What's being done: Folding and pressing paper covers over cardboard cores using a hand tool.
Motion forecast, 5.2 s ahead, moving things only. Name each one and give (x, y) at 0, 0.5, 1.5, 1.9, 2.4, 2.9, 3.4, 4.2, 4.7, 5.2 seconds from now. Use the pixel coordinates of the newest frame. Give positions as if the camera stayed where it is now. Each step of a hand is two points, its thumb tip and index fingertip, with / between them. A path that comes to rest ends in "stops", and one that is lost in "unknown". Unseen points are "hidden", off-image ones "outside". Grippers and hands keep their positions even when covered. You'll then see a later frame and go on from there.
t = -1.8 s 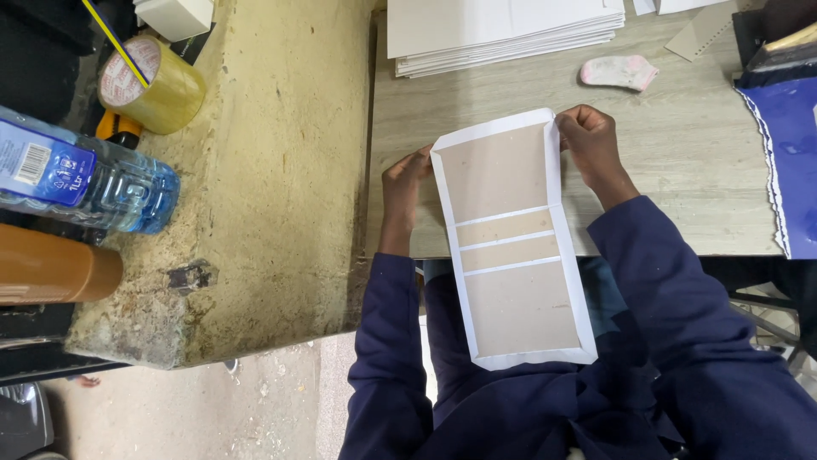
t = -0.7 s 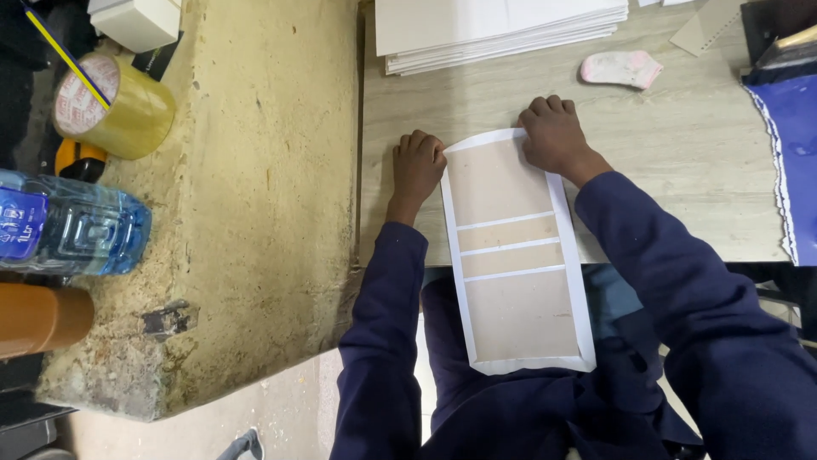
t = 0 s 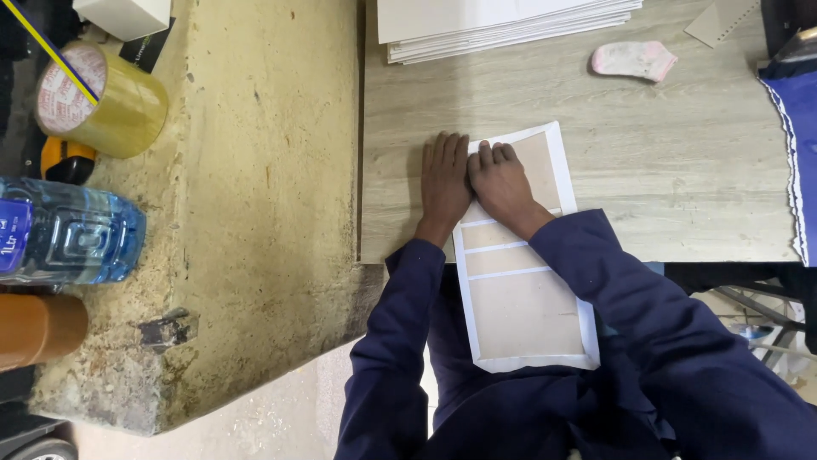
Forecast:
white paper-covered cardboard cover: (513, 248) (519, 248) (521, 248) (519, 246) (517, 247) (519, 247) (528, 239) (509, 236) stops
small white and pink sock: (632, 60) (632, 60) (632, 60) (509, 118) (496, 136) (597, 92) stops
left hand: (466, 166)/(467, 144) (472, 167)/(475, 157) (487, 164)/(486, 141) (480, 165)/(485, 150) (476, 170)/(480, 173) (432, 172)/(441, 162) (427, 169)/(434, 160) (432, 160)/(439, 146) (438, 135)/(438, 132) (437, 137)/(438, 134)
right hand: (476, 170)/(476, 162) (502, 168)/(530, 138) (553, 121)/(551, 106) (496, 140)/(491, 138) (504, 146)/(501, 148) (541, 159)/(527, 154) (482, 313)/(483, 304) (560, 158)/(560, 156) (559, 113)/(556, 107) (555, 119)/(555, 117)

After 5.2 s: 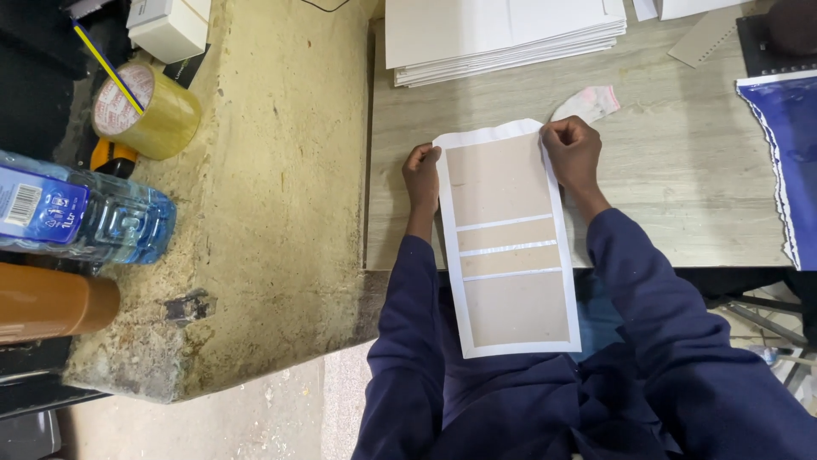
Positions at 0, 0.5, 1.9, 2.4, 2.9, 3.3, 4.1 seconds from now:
white paper-covered cardboard cover: (506, 243) (512, 249) (506, 248) (507, 249) (509, 249) (514, 253) (516, 257)
left hand: (438, 148)/(439, 146) (437, 154)/(438, 153) (432, 150)/(433, 155) (435, 153)/(435, 159) (438, 159)/(440, 156) (447, 164)/(450, 160) (471, 179)/(468, 154)
right hand: (546, 130)/(545, 129) (551, 124)/(550, 131) (551, 130)/(542, 139) (554, 129)/(545, 138) (545, 135)/(538, 147) (530, 152)/(528, 141) (479, 180)/(479, 175)

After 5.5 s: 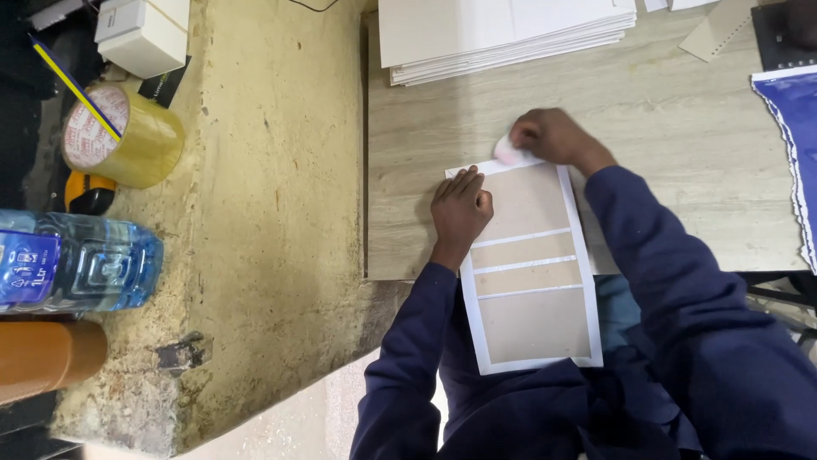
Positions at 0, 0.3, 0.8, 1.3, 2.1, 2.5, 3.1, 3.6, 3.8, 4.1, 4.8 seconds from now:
white paper-covered cardboard cover: (523, 264) (521, 266) (521, 267) (520, 262) (523, 262) (529, 262) (565, 149) (544, 179) stops
small white and pink sock: (511, 148) (511, 157) (511, 150) (497, 149) (614, 137) (616, 137) (614, 146) (684, 151) (601, 195) (589, 211) (546, 132)
left hand: (476, 190)/(484, 175) (471, 190)/(477, 179) (472, 183)/(473, 169) (474, 188)/(473, 182) (442, 234)/(448, 255) (484, 253)/(485, 292) (567, 227)/(578, 174) (470, 207)/(455, 190) (470, 195)/(476, 181) (479, 189)/(472, 166) (480, 188)/(474, 166)
right hand: (515, 144)/(515, 141) (520, 159)/(521, 154) (513, 159)/(514, 146) (504, 158)/(505, 157) (617, 146)/(620, 143) (629, 143)/(628, 145) (639, 138)/(640, 139) (682, 153)/(689, 149) (601, 212)/(602, 216) (587, 230)/(583, 233) (554, 138)/(554, 141)

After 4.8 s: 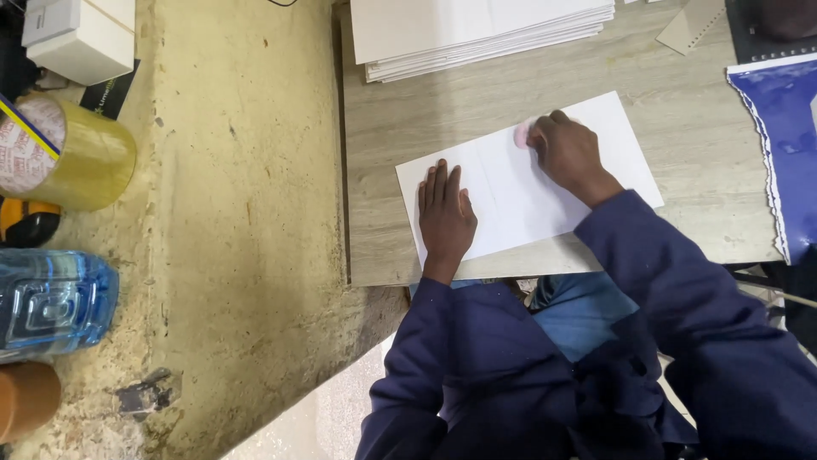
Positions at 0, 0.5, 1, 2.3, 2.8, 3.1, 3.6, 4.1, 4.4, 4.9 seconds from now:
small white and pink sock: (529, 133) (616, 169) (512, 144) (537, 201) (484, 151) (504, 187) (478, 162) (472, 232) (484, 194) (449, 234)
left hand: (464, 192)/(457, 169) (465, 192)/(458, 170) (466, 193)/(458, 171) (462, 193)/(444, 169) (462, 194)/(451, 172) (458, 195)/(454, 174) (459, 197)/(455, 175) (439, 192)/(429, 166) (440, 191)/(430, 169) (413, 189)/(410, 170)
right hand: (537, 139)/(536, 142) (613, 181)/(618, 182) (523, 152)/(521, 153) (535, 220)/(528, 219) (498, 159)/(491, 164) (507, 214)/(496, 205) (494, 178)/(485, 175) (474, 249)/(474, 248) (484, 205)/(482, 208) (433, 248)/(433, 250)

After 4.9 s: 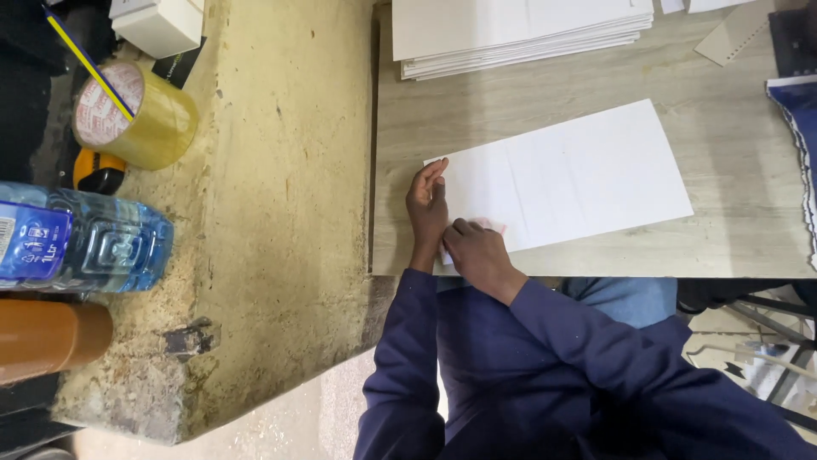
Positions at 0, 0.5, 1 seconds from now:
small white and pink sock: (472, 226) (634, 147) (550, 193)
left hand: (440, 179)/(439, 161) (463, 186)/(454, 163) (463, 187)/(455, 165)
right hand: (455, 239)/(456, 241) (642, 145)/(649, 152) (561, 198)/(563, 201)

